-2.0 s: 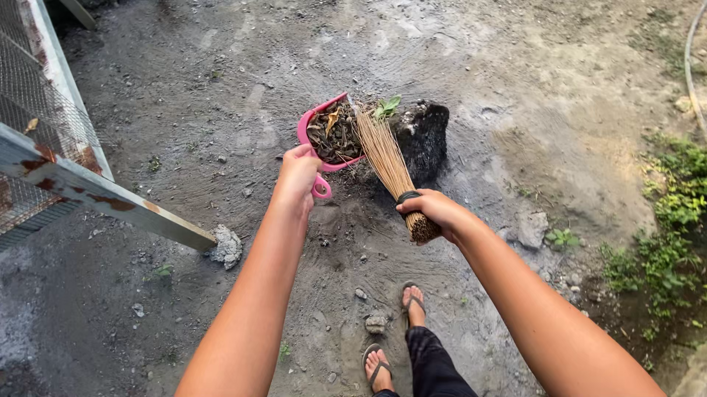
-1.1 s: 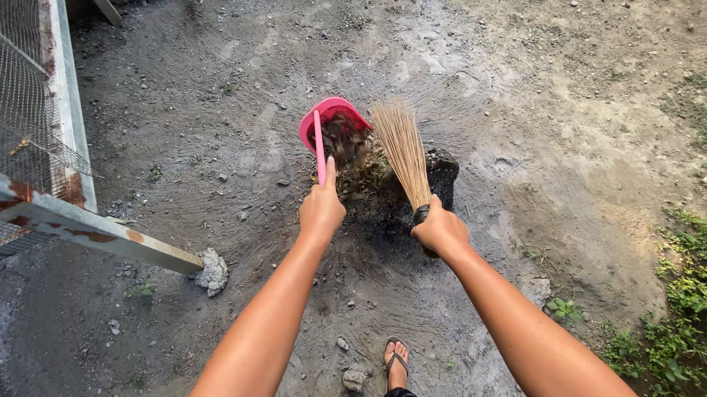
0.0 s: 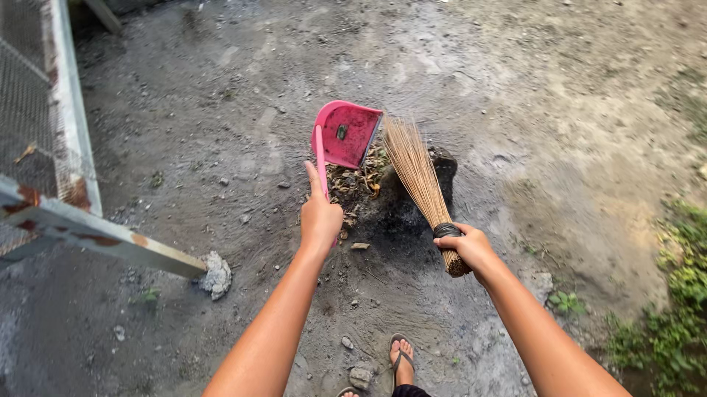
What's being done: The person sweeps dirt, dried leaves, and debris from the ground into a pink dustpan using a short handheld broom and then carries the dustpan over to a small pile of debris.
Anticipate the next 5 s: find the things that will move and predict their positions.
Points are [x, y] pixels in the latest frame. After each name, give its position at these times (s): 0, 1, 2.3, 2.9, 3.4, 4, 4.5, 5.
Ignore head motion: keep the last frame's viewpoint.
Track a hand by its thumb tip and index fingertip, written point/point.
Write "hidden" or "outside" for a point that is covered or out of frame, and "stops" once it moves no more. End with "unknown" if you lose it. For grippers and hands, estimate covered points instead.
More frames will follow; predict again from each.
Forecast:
pink long-handled dustpan: [345, 136] [515, 285] outside outside outside outside outside outside
short stick broom: [421, 190] [537, 382] outside outside outside outside outside outside
left hand: [329, 209]/[302, 162] [434, 318]/[420, 247] outside outside outside outside outside outside
right hand: [437, 242]/[443, 229] outside outside outside outside outside outside outside

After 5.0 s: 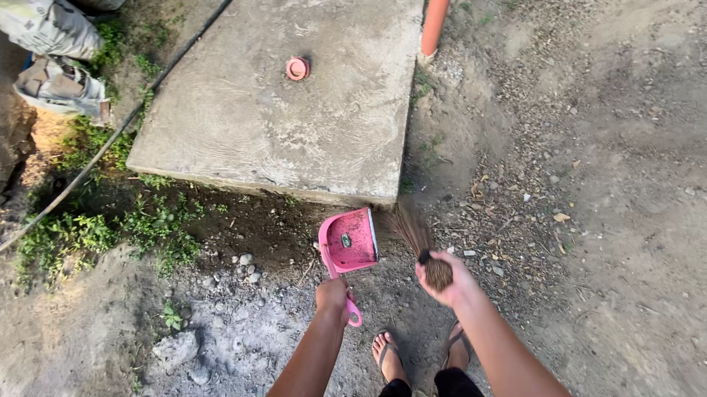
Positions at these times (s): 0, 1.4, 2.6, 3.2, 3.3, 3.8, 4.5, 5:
pink long-handled dustpan: [347, 241] [387, 233] [454, 234] [523, 219] [529, 219] [527, 210] [548, 184] [546, 189]
short stick broom: [421, 245] [490, 265] [587, 320] [647, 327] [633, 340] [658, 331] [622, 304] [646, 292]
left hand: [344, 281]/[345, 281] [381, 271]/[383, 272] [435, 261]/[437, 262] [507, 254]/[510, 255] [512, 252]/[514, 253] [514, 236]/[517, 237] [524, 208]/[525, 209] [524, 209]/[525, 211]
right hand: [434, 255]/[426, 259] [485, 292]/[480, 294] [607, 362]/[591, 363] [679, 372]/[658, 371] [675, 369]/[656, 371] [694, 373]/[674, 379] [662, 331]/[643, 340] [676, 333]/[647, 336]

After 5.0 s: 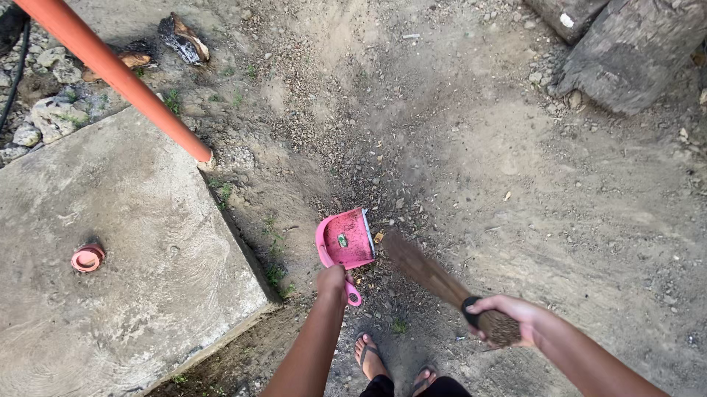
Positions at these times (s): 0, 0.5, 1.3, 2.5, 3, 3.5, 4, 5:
pink long-handled dustpan: [345, 240] [365, 243] [363, 207] [324, 201] [311, 206] [312, 180] [316, 152] [290, 143]
short stick broom: [444, 285] [457, 284] [438, 328] [390, 303] [393, 288] [396, 255] [405, 228] [341, 221]
left hand: [342, 269]/[344, 268] [358, 286]/[360, 287] [358, 309]/[338, 288] [306, 303]/[291, 282] [300, 302]/[285, 284] [306, 266]/[290, 252] [308, 242]/[291, 230] [272, 214]/[260, 203]
right hand: [472, 310]/[469, 315] [477, 325]/[474, 321] [462, 356]/[460, 357] [413, 312]/[416, 315] [410, 311]/[412, 310] [408, 286]/[414, 275] [412, 245]/[414, 252] [355, 235]/[359, 245]

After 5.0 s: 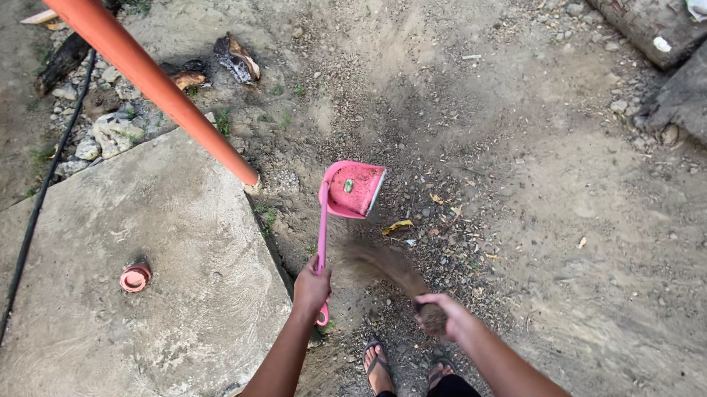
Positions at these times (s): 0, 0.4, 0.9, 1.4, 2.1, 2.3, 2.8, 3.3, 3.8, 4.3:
pink long-handled dustpan: [351, 191] [354, 184] [361, 175] [376, 181] [386, 173] [392, 170] [405, 161] [427, 138] [432, 128] [439, 100]
short stick broom: [401, 278] [412, 270] [413, 288] [403, 289] [456, 291] [492, 285] [460, 278] [450, 243] [478, 228] [451, 205]
left hand: [329, 272]/[315, 255] [332, 259]/[320, 244] [335, 249]/[326, 233] [347, 251]/[337, 237] [353, 245]/[344, 231] [356, 240]/[347, 224] [371, 225]/[363, 211] [388, 198]/[379, 187] [391, 186]/[382, 174] [397, 144]/[393, 136]
right hand: [419, 298]/[420, 306] [412, 299]/[417, 297] [408, 323]/[413, 318] [403, 316]/[405, 321] [486, 309]/[475, 316] [512, 304]/[504, 313] [482, 293]/[473, 302] [449, 262]/[444, 272] [458, 241]/[455, 252] [467, 223]/[460, 235]

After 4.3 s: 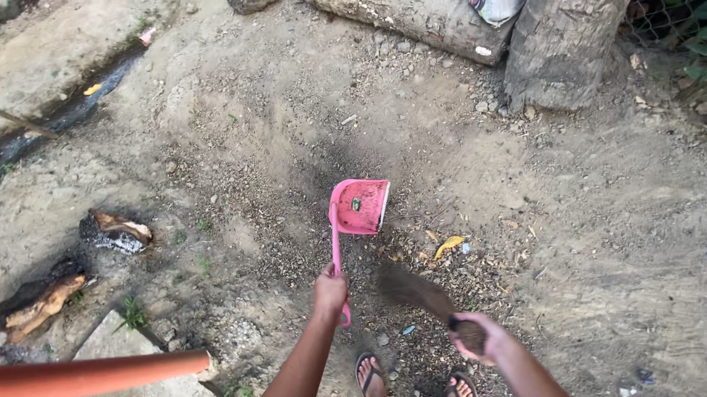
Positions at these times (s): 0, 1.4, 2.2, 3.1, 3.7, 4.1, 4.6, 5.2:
pink long-handled dustpan: [358, 207] [345, 175] [303, 178] [379, 177] [430, 189] [431, 187] [450, 189] [484, 197]
short stick broom: [429, 301] [436, 256] [374, 247] [433, 263] [467, 310] [489, 309] [548, 306] [588, 310]
left hand: [344, 273]/[335, 262] [322, 242]/[315, 234] [291, 251]/[281, 242] [356, 241]/[349, 230] [399, 254]/[391, 242] [401, 252]/[392, 240] [418, 256]/[408, 244] [451, 262]/[439, 251]
right hand: [456, 316]/[455, 326] [437, 279]/[439, 287] [357, 265]/[356, 274] [447, 284]/[443, 293] [476, 345]/[471, 351] [480, 349]/[476, 358] [558, 329]/[550, 336] [602, 336]/[592, 343]

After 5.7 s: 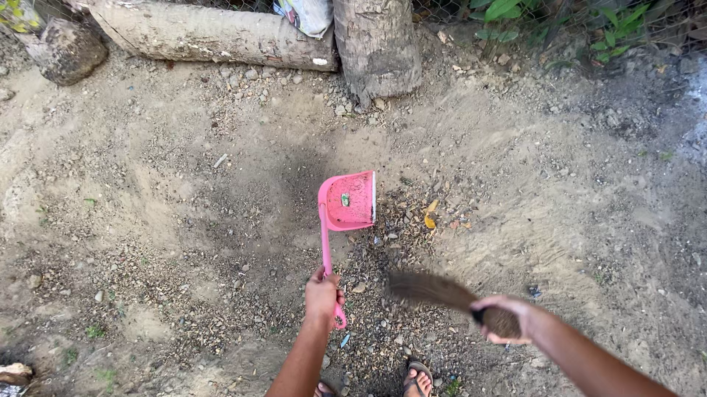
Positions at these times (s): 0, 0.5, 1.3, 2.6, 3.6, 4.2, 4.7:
pink long-handled dustpan: [347, 202] [363, 205] [342, 216] [314, 194] [357, 183] [371, 191] [365, 184]
short stick broom: [451, 299] [460, 318] [397, 319] [382, 244] [455, 210] [477, 210] [382, 214]
left hand: [336, 277]/[326, 267] [356, 277]/[344, 267] [340, 291]/[328, 281] [325, 263]/[311, 256] [346, 210]/[345, 214] [370, 182]/[371, 186] [373, 177]/[372, 180]
right hand: [472, 308]/[475, 318] [487, 327]/[486, 337] [410, 328]/[413, 337] [397, 253]/[397, 263] [470, 225]/[472, 234] [458, 232]/[465, 238] [369, 236]/[372, 242]

